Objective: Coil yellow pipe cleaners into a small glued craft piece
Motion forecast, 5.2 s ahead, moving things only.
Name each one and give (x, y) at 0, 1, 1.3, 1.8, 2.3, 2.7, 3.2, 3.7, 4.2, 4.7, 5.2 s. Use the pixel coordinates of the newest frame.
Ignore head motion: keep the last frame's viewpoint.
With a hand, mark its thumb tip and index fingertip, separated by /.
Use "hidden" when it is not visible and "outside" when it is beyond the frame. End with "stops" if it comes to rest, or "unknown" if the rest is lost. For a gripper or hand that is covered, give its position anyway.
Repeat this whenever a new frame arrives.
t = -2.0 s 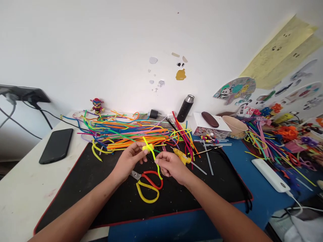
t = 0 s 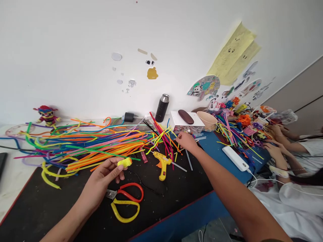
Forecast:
small yellow pipe cleaner coil: (125, 163) (122, 163) (120, 163) (122, 164) (128, 170) (130, 172) (127, 165) (127, 164) (128, 169) stops
long yellow pipe cleaner: (172, 139) (159, 154) (148, 183) (144, 196) (143, 198) (146, 205) (143, 201) (147, 204) (142, 212) stops
left hand: (125, 164)/(124, 163) (119, 163)/(124, 159) (115, 163)/(122, 153) (118, 163)/(122, 164) (123, 168)/(129, 167) (126, 171)/(132, 170) (124, 166)/(127, 159) (128, 168)/(127, 163) (130, 170)/(130, 168) (131, 170)/(132, 165) (131, 169)/(131, 164)
right hand: (178, 139)/(178, 140) (156, 154)/(161, 155) (143, 180)/(147, 180) (134, 180)/(138, 182) (125, 176)/(129, 177) (129, 171)/(129, 174) (136, 166)/(138, 172) (138, 171)/(140, 179) (132, 175)/(136, 184) (131, 176)/(135, 184) (129, 177)/(134, 184)

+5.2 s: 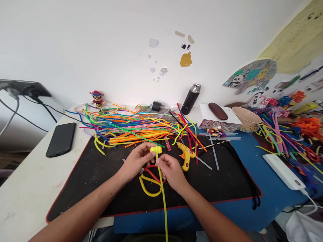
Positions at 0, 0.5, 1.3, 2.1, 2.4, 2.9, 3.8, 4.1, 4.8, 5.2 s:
small yellow pipe cleaner coil: (156, 150) (156, 150) (154, 150) (156, 151) (156, 151) (150, 143) (152, 147) (155, 150) (153, 148) (146, 133)
long yellow pipe cleaner: (164, 193) (163, 194) (161, 195) (165, 195) (162, 197) (156, 187) (156, 189) (158, 192) (157, 191) (164, 177)
yellow hot glue gun: (187, 153) (187, 153) (187, 153) (187, 153) (187, 153) (187, 153) (186, 158) (186, 160) (183, 159) (181, 159)
left hand: (158, 152)/(157, 148) (158, 151)/(158, 148) (156, 151)/(155, 149) (158, 154)/(157, 149) (159, 154)/(158, 150) (152, 147)/(150, 144) (154, 147)/(153, 148) (156, 151)/(155, 151) (155, 149)/(154, 149) (148, 133)/(146, 135)
right hand: (155, 158)/(159, 166) (155, 159)/(158, 166) (154, 161)/(156, 168) (154, 159)/(157, 168) (154, 160)/(155, 168) (186, 150)/(186, 156) (185, 172)/(185, 170) (185, 175)/(185, 173) (183, 169)/(187, 171) (181, 165)/(183, 170)

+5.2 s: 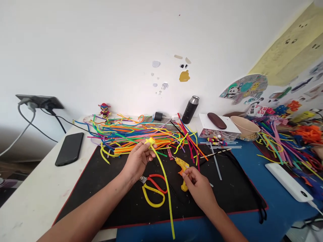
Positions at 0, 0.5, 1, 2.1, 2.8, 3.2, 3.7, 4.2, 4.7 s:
small yellow pipe cleaner coil: (150, 142) (154, 140) (153, 138) (159, 143) (163, 146) (163, 147) (162, 148) (163, 149) (150, 136)
long yellow pipe cleaner: (167, 185) (178, 177) (179, 179) (177, 184) (175, 189) (171, 190) (171, 193) (170, 194) (152, 176)
left hand: (152, 142)/(150, 144) (157, 141)/(153, 142) (156, 141)/(153, 132) (162, 144)/(160, 141) (166, 149)/(163, 145) (167, 150)/(164, 146) (166, 151)/(163, 146) (168, 153)/(164, 147) (154, 139)/(152, 138)
right hand: (183, 173)/(185, 179) (167, 159)/(164, 161) (175, 150)/(169, 159) (172, 157)/(166, 167) (162, 163)/(158, 174) (160, 164)/(155, 176) (159, 165)/(154, 177) (158, 165)/(154, 176) (174, 170)/(169, 181)

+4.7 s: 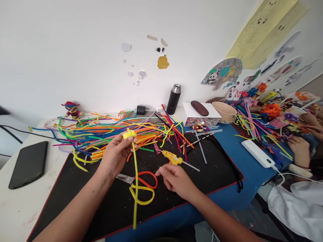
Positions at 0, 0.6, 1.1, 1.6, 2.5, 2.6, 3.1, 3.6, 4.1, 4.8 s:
small yellow pipe cleaner coil: (129, 134) (133, 138) (134, 137) (138, 140) (141, 143) (142, 144) stops
long yellow pipe cleaner: (137, 178) (141, 181) (141, 181) (144, 182) (145, 184) stops
yellow hot glue gun: (173, 159) (172, 159) (172, 160) (172, 160) (168, 155) (167, 153) (161, 147) (166, 148) stops
left hand: (135, 138)/(133, 136) (138, 140)/(135, 139) (139, 141)/(136, 141) (143, 142)/(141, 143) (146, 146)/(145, 145) stops
right hand: (160, 166)/(157, 176) (167, 171)/(174, 169) (178, 171)/(180, 169) (176, 170)/(178, 169) (166, 164)/(165, 166) (165, 161)/(163, 164) (160, 152)/(154, 161) (168, 149)/(158, 160) (166, 152)/(156, 164) (160, 151)/(161, 164)

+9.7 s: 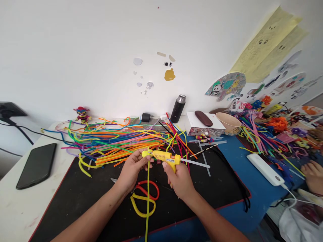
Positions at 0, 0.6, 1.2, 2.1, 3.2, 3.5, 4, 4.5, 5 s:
small yellow pipe cleaner coil: (147, 154) (147, 154) (147, 153) (147, 154) (148, 155) (149, 155) (149, 155) (133, 143) (140, 147)
long yellow pipe cleaner: (148, 194) (148, 194) (149, 195) (149, 195) (149, 195) (149, 195) (149, 195) (140, 185) (144, 191)
yellow hot glue gun: (168, 158) (169, 157) (168, 159) (169, 159) (170, 157) (170, 157) (171, 156) (176, 164) (172, 170)
left hand: (152, 155)/(151, 152) (153, 156)/(151, 152) (152, 155)/(151, 153) (153, 156)/(151, 153) (153, 157)/(151, 153) (155, 158)/(152, 154) (155, 158)/(152, 153) (138, 145)/(136, 145) (145, 149)/(142, 149)
right hand: (163, 162)/(168, 177) (164, 161)/(168, 175) (164, 163)/(168, 177) (164, 163)/(169, 177) (165, 160)/(170, 175) (165, 160)/(169, 175) (166, 158)/(168, 171) (173, 165)/(170, 175) (167, 169)/(167, 179)

